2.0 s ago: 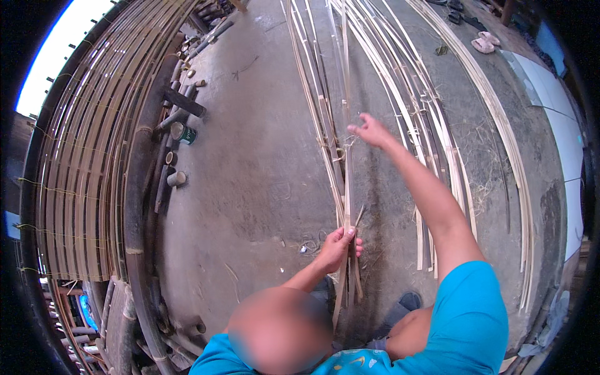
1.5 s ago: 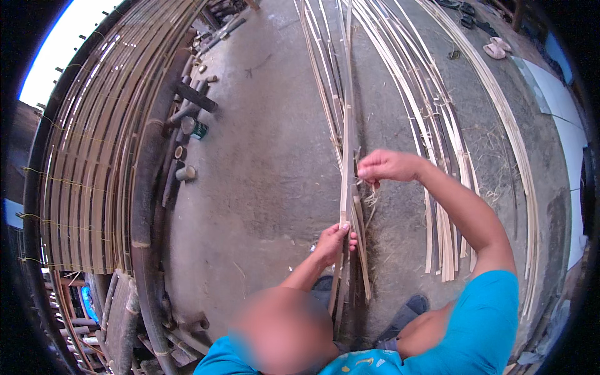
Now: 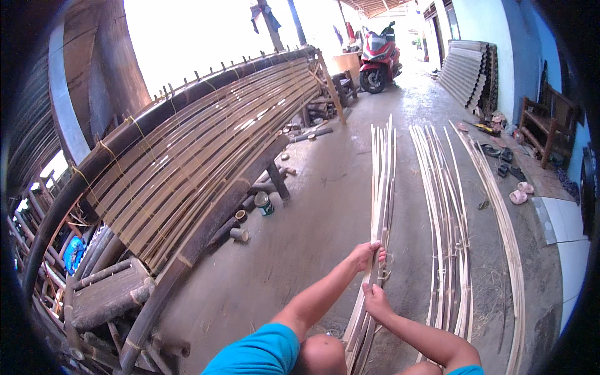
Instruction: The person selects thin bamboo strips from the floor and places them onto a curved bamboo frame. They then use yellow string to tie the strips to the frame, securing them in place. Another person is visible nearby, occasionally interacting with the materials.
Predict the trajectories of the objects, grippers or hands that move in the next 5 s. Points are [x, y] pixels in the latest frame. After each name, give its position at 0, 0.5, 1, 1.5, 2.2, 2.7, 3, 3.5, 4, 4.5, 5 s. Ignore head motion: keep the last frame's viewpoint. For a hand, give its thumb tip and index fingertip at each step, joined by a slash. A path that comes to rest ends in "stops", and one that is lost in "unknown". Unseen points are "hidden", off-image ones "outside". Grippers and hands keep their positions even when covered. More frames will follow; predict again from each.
long thin bamboo strip with dark skin: [381, 220] [370, 246] [427, 224] [347, 172] hidden [112, 12] [123, 33] [94, 79] [179, 91] [184, 73] [190, 55]
small bunch of pale bamboo strips: [376, 211] [361, 229] [364, 234] [363, 208] stops
left hand: [379, 240]/[382, 245] [355, 262]/[359, 268] [340, 299]/[328, 294] [297, 275]/[303, 289] unknown
right hand: [365, 286]/[365, 293] [352, 299]/[355, 303] [433, 269]/[431, 272] [264, 305]/[265, 312] outside outside [155, 12]/[168, 12] [138, 54]/[153, 55] [191, 87]/[201, 85] [298, 122]/[281, 136] [248, 26]/[247, 31]

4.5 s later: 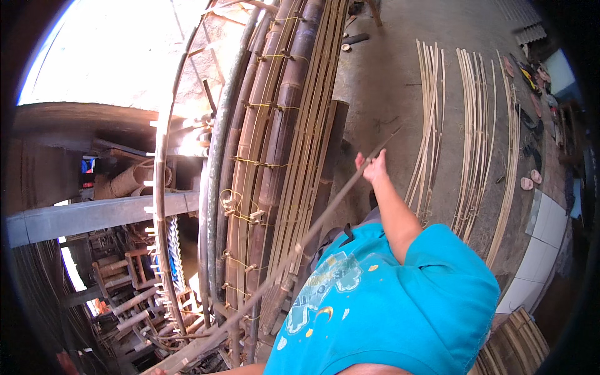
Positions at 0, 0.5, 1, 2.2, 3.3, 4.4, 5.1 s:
long thin bamboo strip with dark skin: [302, 244] [308, 213] [277, 156] [263, 87] [283, 45] [299, 23] [301, 15]
left hand: outside [179, 346]/[183, 344] [224, 321]/[228, 322] [255, 97]/[255, 104] outside/[292, 3] outside outside
right hand: [385, 149]/[364, 154] [316, 52]/[318, 66] [240, 60]/[240, 71] [256, 41]/[257, 43] outside outside outside

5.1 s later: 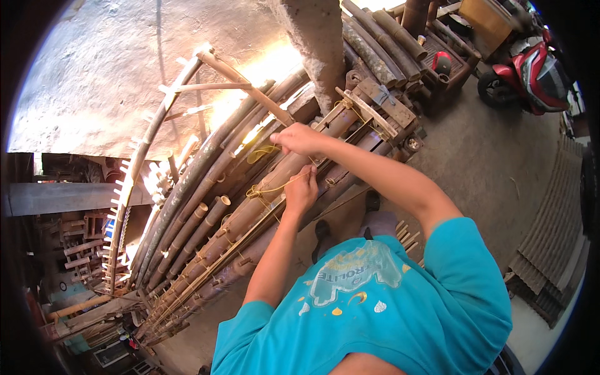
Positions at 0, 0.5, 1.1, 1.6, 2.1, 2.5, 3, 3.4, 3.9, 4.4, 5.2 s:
long thin bamboo strip with dark skin: [239, 244] [219, 268] stops
yellow string: [277, 173] [315, 172] stops
yellow string: [361, 117] [361, 117] [347, 115] [368, 131] [370, 119] [359, 123] [352, 122] stops
yellow string: [230, 239] [230, 239] [230, 239] [230, 239] [238, 231] [246, 223] [256, 214] [223, 229] [264, 220] stops
left hand: [314, 168]/[314, 168] [285, 123]/[288, 130] [359, 131]/[353, 130] [359, 125]/[358, 130] [328, 75]/[330, 78] [315, 95]/[307, 90] [275, 213]/[268, 204] [270, 211]/[274, 209] [240, 167]/[241, 167] [245, 241]/[241, 236] [214, 201]/[220, 201]
right hand: [275, 141]/[285, 150] [339, 225]/[350, 225] [317, 142]/[320, 146] [388, 174]/[396, 178] [357, 189]/[364, 194] [357, 206]/[359, 198] [258, 216]/[253, 221] [240, 214]/[250, 218] [291, 258]/[294, 254] [219, 255]/[216, 258] [255, 282]/[265, 280]

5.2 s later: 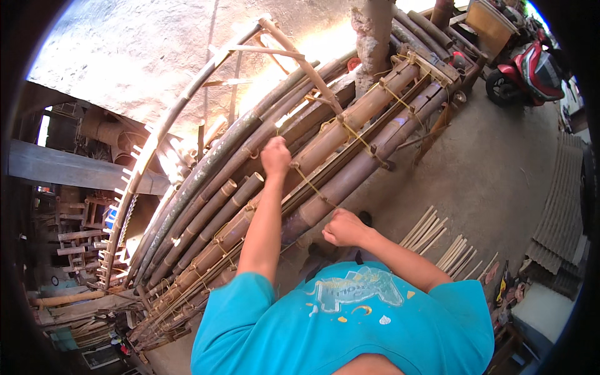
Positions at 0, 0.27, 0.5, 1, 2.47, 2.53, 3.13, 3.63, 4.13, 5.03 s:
yellow string: [266, 221] [266, 221] [276, 217] [246, 222] [256, 230] [256, 230] [256, 230] hidden hidden hidden
yellow string: hidden hidden [223, 254] [223, 254] [219, 269] [224, 267] [253, 232] [253, 232] [253, 232] hidden
yellow string: hidden hidden hidden hidden [197, 278] [197, 278] [199, 276] [229, 251] stops
yellow string: hidden hidden hidden hidden hidden hidden [163, 288] [179, 274] [201, 271] [202, 274]
yellow string: hidden hidden hidden hidden hidden hidden hidden [162, 308] [162, 308] [165, 291]
left hand: [284, 135]/[287, 139] [261, 166]/[260, 165] [272, 223]/[267, 218] [265, 216]/[268, 216] [231, 250]/[233, 247] [232, 249]/[234, 246] [196, 241]/[197, 236] [206, 266]/[210, 262] [188, 236]/[194, 234] [188, 285]/[191, 280]
right hand: [324, 234]/[333, 234] [292, 262]/[287, 258] [269, 223]/[267, 227] [254, 252]/[266, 252] [227, 293]/[239, 293] [237, 294]/[248, 293] [225, 296]/[223, 292] [177, 256]/[190, 254] [217, 304]/[227, 305] [164, 271]/[175, 268]

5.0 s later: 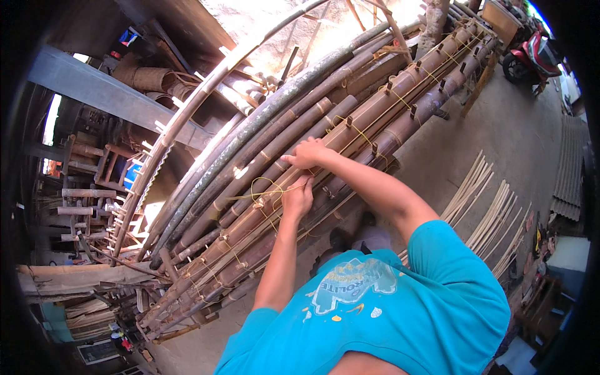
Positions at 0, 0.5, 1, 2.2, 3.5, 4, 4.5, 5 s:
long thin bamboo strip with dark skin: [347, 147] [347, 147] [347, 147] [347, 147] [347, 147] [347, 147] [347, 147] [257, 224]
yellow string: [272, 192] [314, 179] [319, 176] hidden hidden hidden hidden hidden
yellow string: hidden hidden [274, 211] [269, 224] [263, 228] [263, 228] [263, 228] hidden
yellow string: hidden hidden hidden hidden [197, 259] [229, 261] [224, 261] [224, 261]
left hand: [311, 180]/[311, 177] [291, 142]/[296, 144] [254, 199]/[255, 196] [252, 186]/[254, 184] [238, 247]/[239, 241] [223, 229]/[230, 228] [184, 249]/[184, 247] [201, 304]/[202, 304]
right hand: [280, 153]/[291, 157] [326, 225]/[338, 226] [292, 255]/[285, 254] [299, 282]/[310, 278] [202, 243]/[218, 237] [242, 288]/[254, 290] [253, 244]/[253, 234] [253, 238]/[258, 231]

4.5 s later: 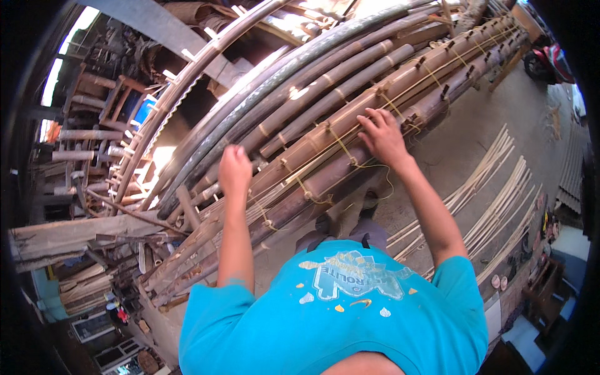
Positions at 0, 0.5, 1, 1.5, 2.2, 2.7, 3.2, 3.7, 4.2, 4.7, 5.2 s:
long thin bamboo strip with dark skin: [408, 92] [399, 95] [396, 93] [374, 119] [374, 119] [374, 119] hidden hidden hidden hidden hidden
yellow string: [298, 180] [298, 180] [298, 180] [294, 185] [240, 180] [287, 186] [290, 185] [293, 183] [296, 182] [296, 182] hidden
yellow string: [262, 214] [262, 214] [262, 214] [262, 214] hidden hidden [289, 206] [247, 230] [250, 214] [260, 215] [320, 197]
left hand: [246, 152]/[242, 151] [266, 233]/[266, 234] [296, 246]/[294, 248] [290, 186]/[287, 179] [288, 179]/[289, 178] [265, 133]/[266, 135] [273, 209]/[274, 204] [277, 206]/[276, 203] [235, 162]/[241, 162] [239, 161]/[242, 162] [236, 133]/[235, 129]
right hand: [361, 135]/[362, 123] [355, 131]/[360, 124] [352, 128]/[358, 122] [321, 207]/[317, 205] [264, 187]/[275, 195] [310, 231]/[319, 229] [272, 207]/[271, 216] [242, 204]/[255, 211] [265, 258]/[281, 258] [263, 252]/[272, 250] [397, 203]/[387, 207]

